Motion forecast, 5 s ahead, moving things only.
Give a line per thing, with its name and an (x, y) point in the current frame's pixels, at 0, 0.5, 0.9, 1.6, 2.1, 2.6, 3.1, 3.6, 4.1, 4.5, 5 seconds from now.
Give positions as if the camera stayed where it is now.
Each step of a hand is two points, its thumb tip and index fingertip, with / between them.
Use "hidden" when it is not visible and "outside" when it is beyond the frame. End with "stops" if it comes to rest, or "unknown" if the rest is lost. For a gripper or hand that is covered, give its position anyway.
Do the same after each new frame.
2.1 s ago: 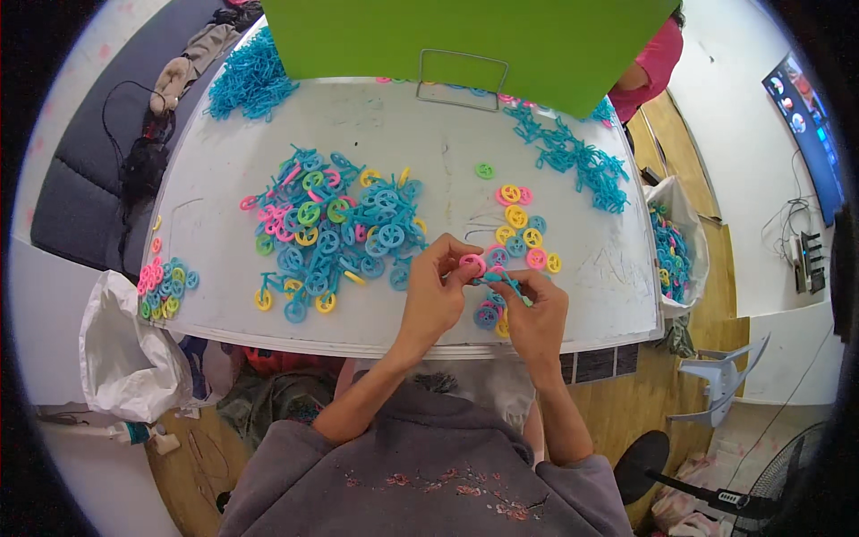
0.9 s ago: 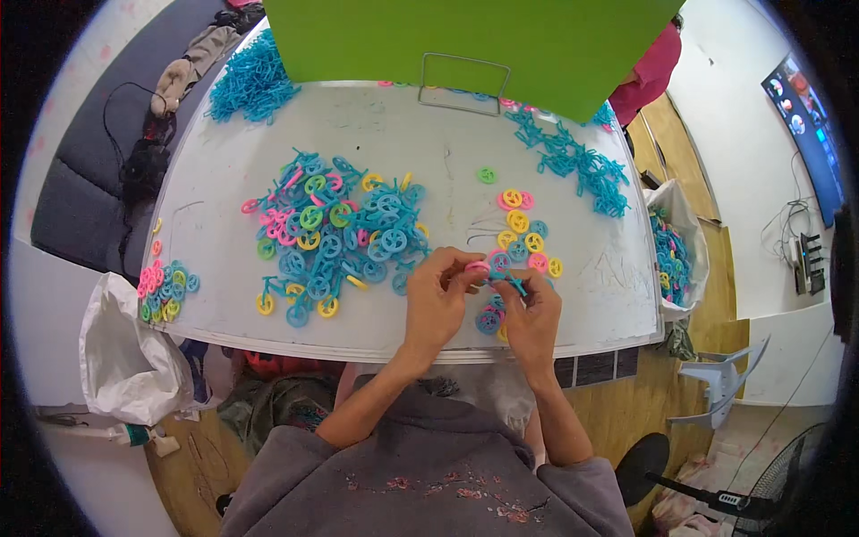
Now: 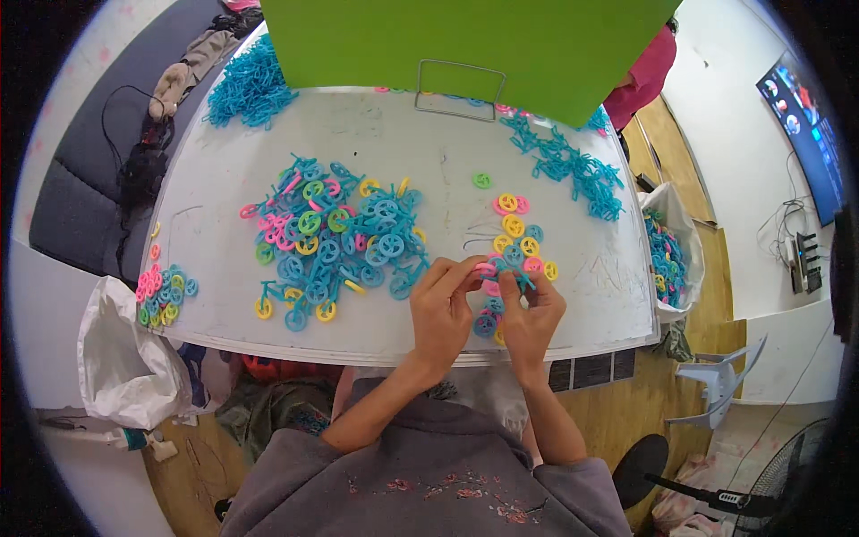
teal toy bicycle frame: (509, 271) (508, 272) (582, 276) (531, 278) (524, 275) (506, 272) (508, 271) (502, 268) (499, 266) (492, 264) (486, 266)
pink toy wheel: (485, 270) (479, 280) hidden hidden hidden hidden (495, 301) (490, 302) (488, 304) (483, 298) (476, 290)
pink toy wheel: (491, 287) (491, 287) (497, 286) (502, 274) (494, 267) (491, 262) (488, 262) (484, 264) (482, 264) (475, 257) (461, 258)
left hand: (468, 273)/(485, 262) (476, 282)/(474, 270) (498, 285)/(495, 270) (502, 269)/(494, 270) (496, 265)/(491, 264) (481, 257)/(487, 248) (479, 257)/(482, 247) (474, 259)/(477, 250) (469, 256)/(475, 251) (466, 252)/(468, 241) (464, 260)/(458, 252)
right hand: (501, 274)/(503, 277) (506, 284)/(517, 257) (576, 260)/(565, 246) (515, 278)/(519, 277) (513, 271)/(509, 272) (497, 278)/(506, 261) (497, 272)/(505, 265) (493, 270)/(501, 266) (498, 268)/(502, 268) (488, 268)/(497, 266) (485, 278)/(499, 235)

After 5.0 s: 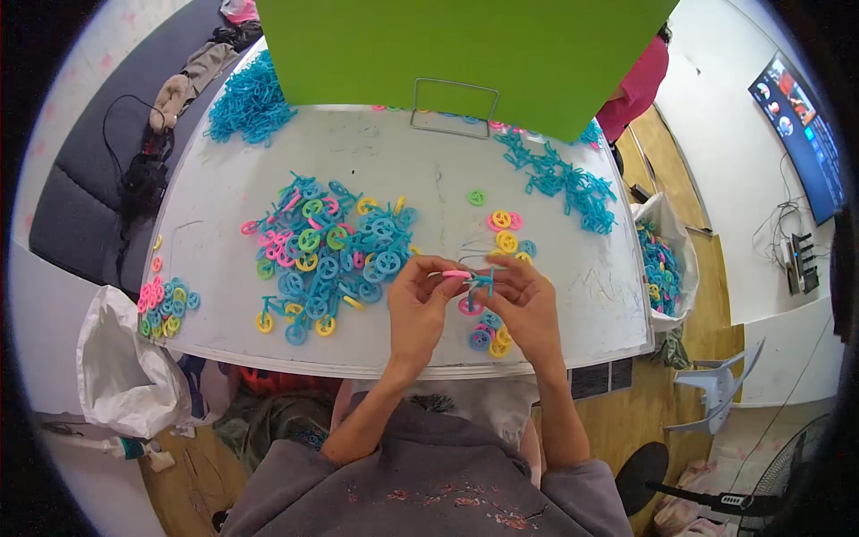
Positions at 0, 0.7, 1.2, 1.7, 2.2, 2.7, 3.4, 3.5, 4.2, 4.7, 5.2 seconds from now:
teal toy bicycle frame: (481, 282) (464, 286) (404, 268) hidden hidden hidden hidden hidden hidden hidden hidden
pink toy wheel: (471, 305) (461, 322) hidden hidden hidden hidden hidden hidden hidden hidden hidden
pink toy wheel: (456, 274) (443, 282) (404, 281) (359, 261) stops
teal toy bicycle frame: hidden hidden hidden hidden (553, 175) (512, 293) (548, 302) (545, 305) (520, 304) (517, 289) (508, 280)
blue toy wheel: (507, 270) (507, 270) (507, 270) (507, 270) (507, 270) (507, 270) (503, 278) (503, 280) (498, 289) (493, 282) (483, 278)
left hand: (459, 276)/(454, 269) (444, 284)/(432, 273) (389, 274)/(399, 258) (354, 262)/(360, 249) (396, 278)/(405, 269) (497, 301)/(498, 277) (506, 264)/(503, 248) (507, 270)/(505, 256) (502, 288)/(502, 283) (484, 284)/(490, 278) (469, 269)/(478, 266)
right hand: (480, 294)/(493, 252) (466, 311)/(472, 275) (471, 262)/(468, 237) (554, 184)/(559, 179) (548, 181)/(555, 173) (511, 298)/(526, 280) (547, 305)/(555, 289) (542, 308)/(549, 292) (520, 309)/(527, 292) (507, 295)/(512, 290) (498, 284)/(501, 281)

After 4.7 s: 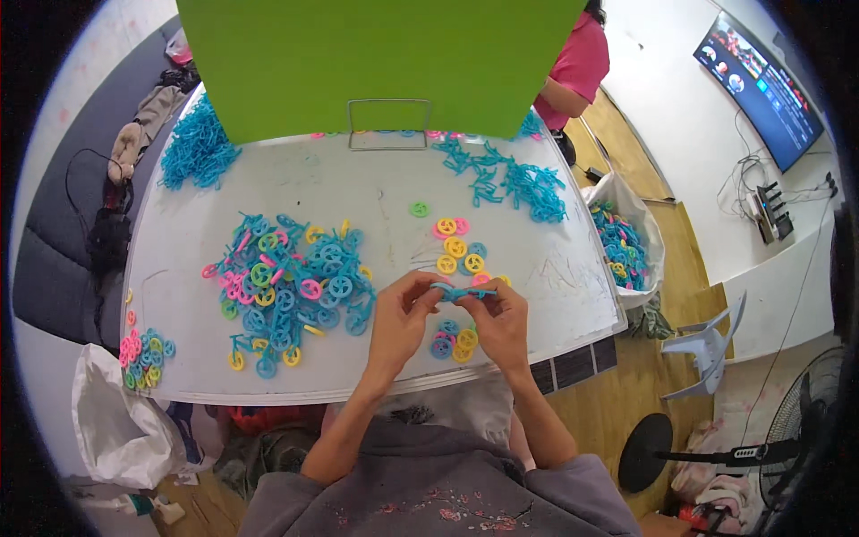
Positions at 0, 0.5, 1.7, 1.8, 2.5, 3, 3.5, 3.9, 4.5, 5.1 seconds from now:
teal toy bicycle frame: (470, 291) (458, 285) (462, 281) (467, 276) (498, 271) (469, 285) (459, 288) (460, 289) (448, 295) (450, 293)
blue toy wheel: (444, 289) (432, 287) hidden hidden (491, 300) hidden hidden hidden (444, 321) (437, 321)
left hand: (436, 292)/(441, 285) (417, 279)/(426, 276) (433, 299)/(439, 279) (437, 300)/(444, 280) (435, 283)/(427, 268) (440, 281)/(436, 285) (430, 284)/(424, 285) (436, 287)/(428, 284) (426, 281)/(429, 273) (426, 282)/(429, 274)
right hand: (462, 299)/(466, 293) (449, 290)/(452, 286) (459, 289)/(466, 263) (459, 291)/(466, 263) (497, 262)/(485, 255) (459, 290)/(463, 282) (446, 295)/(451, 291) (449, 290)/(455, 290) (446, 300)/(449, 279) (449, 293)/(446, 288)

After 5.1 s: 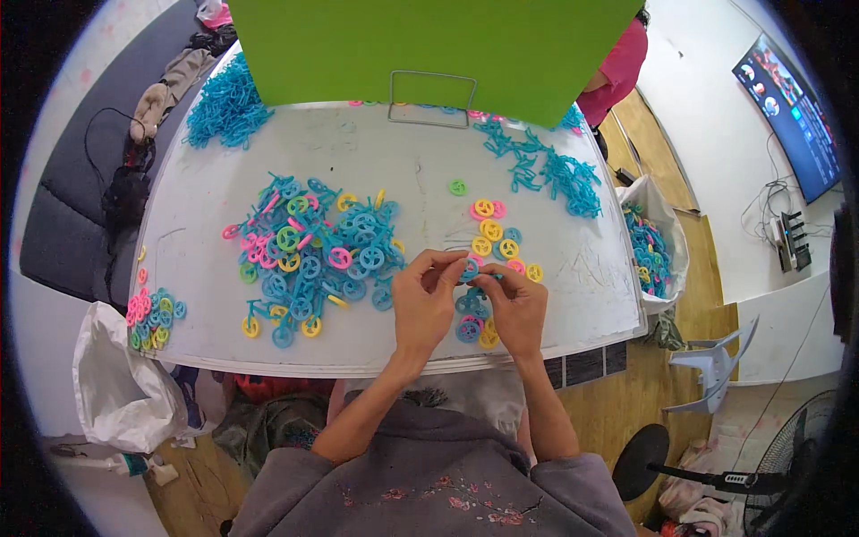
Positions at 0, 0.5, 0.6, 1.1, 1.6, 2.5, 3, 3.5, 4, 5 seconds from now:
teal toy bicycle frame: (483, 277) (477, 274) (478, 275) (462, 278) hidden hidden hidden hidden hidden hidden
teal toy bicycle frame: hidden hidden hidden hidden (537, 189) (511, 251) (514, 257) (501, 269) (497, 268) (482, 274)
left hand: (461, 262)/(464, 255) (450, 262)/(450, 259) (450, 260)/(455, 257) (453, 264)/(457, 252) (392, 240)/(387, 215) (492, 260)/(502, 245) (468, 259)/(465, 246) (478, 264)/(473, 263) (469, 265)/(469, 264) (453, 263)/(464, 255)
right hand: (481, 276)/(478, 271) (475, 276)/(479, 266) (479, 280)/(481, 267) (466, 282)/(467, 264) (534, 194)/(539, 188) (511, 261)/(513, 250) (515, 262)/(513, 254) (499, 274)/(500, 265) (492, 277)/(494, 265) (476, 275)/(479, 271)

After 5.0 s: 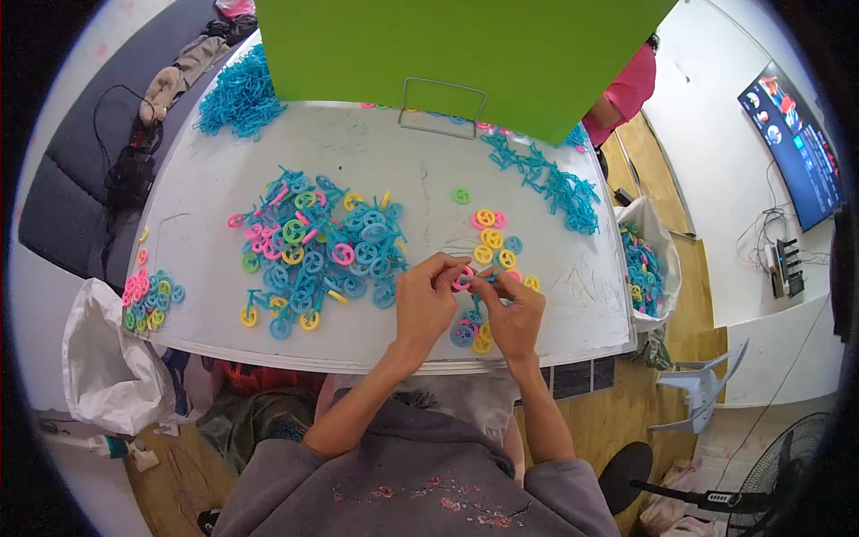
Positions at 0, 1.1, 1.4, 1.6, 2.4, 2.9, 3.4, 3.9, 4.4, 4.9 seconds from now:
teal toy bicycle frame: (481, 281) (504, 304) (562, 285) (551, 282) (517, 286) (517, 282) (515, 278) (505, 280) (419, 252) (413, 261)
pink toy wheel: (462, 279) (496, 296) hidden hidden hidden hidden hidden hidden hidden hidden
pink toy wheel: (511, 281) (511, 281) (510, 268) (509, 261) (491, 278) (491, 280) (493, 274) (479, 282) (410, 259) (386, 262)
left hand: (453, 268)/(464, 261) (495, 273)/(497, 256) (505, 278)/(519, 266) (499, 260)/(509, 251) (489, 270)/(491, 267) (479, 273)/(487, 270) (471, 275)/(489, 268) (475, 272)/(478, 271) (408, 263)/(415, 247) (389, 292)/(410, 263)
right hand: (474, 281)/(478, 278) (502, 307)/(506, 284) (560, 290)/(562, 281) (548, 287)/(553, 279) (515, 293)/(516, 286) (507, 288)/(509, 286) (504, 280)/(503, 280) (498, 288)/(502, 283) (574, 234)/(583, 223) (576, 203)/(583, 202)

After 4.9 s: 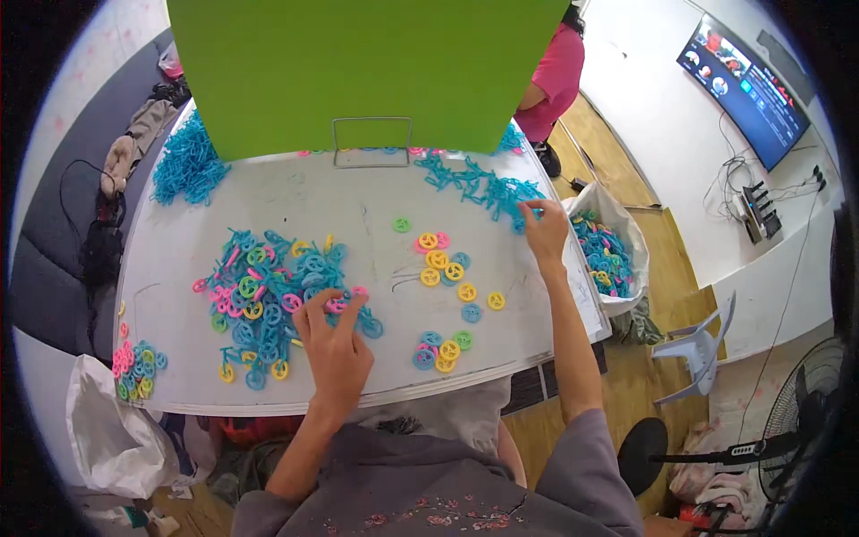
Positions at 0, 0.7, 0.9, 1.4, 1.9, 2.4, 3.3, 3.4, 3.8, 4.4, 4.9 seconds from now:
teal toy bicycle frame: (529, 212) (456, 283) (452, 299) (491, 295) (476, 313) (457, 321) (456, 313) (456, 313) (452, 314) (485, 282) (480, 312)
blue toy wheel: (431, 341) (431, 341) (431, 341) (431, 341) (433, 313) (429, 315) (432, 315) (435, 313) (426, 316) hidden hidden
blue toy wheel: (423, 360) (423, 360) (423, 360) (423, 360) (423, 360) (423, 360) (423, 360) (423, 360) (423, 360) (419, 345) (423, 317)
left hand: (345, 331)/(358, 300) (438, 290)/(447, 273) (425, 292)/(445, 280) (430, 348)/(428, 320) (429, 308)/(432, 305) (430, 316)/(431, 308) (418, 311)/(429, 301) (417, 313)/(431, 301) (413, 310)/(421, 304) (430, 340)/(428, 322) (432, 315)/(425, 310)
right hand: (519, 205)/(527, 203) (465, 289)/(456, 289) (462, 306)/(446, 306) (485, 297)/(480, 293) (468, 321)/(473, 308) (451, 327)/(461, 317) (450, 315)/(441, 317) (451, 312)/(442, 314) (442, 324)/(445, 317) (479, 289)/(480, 272) (466, 308)/(461, 305)

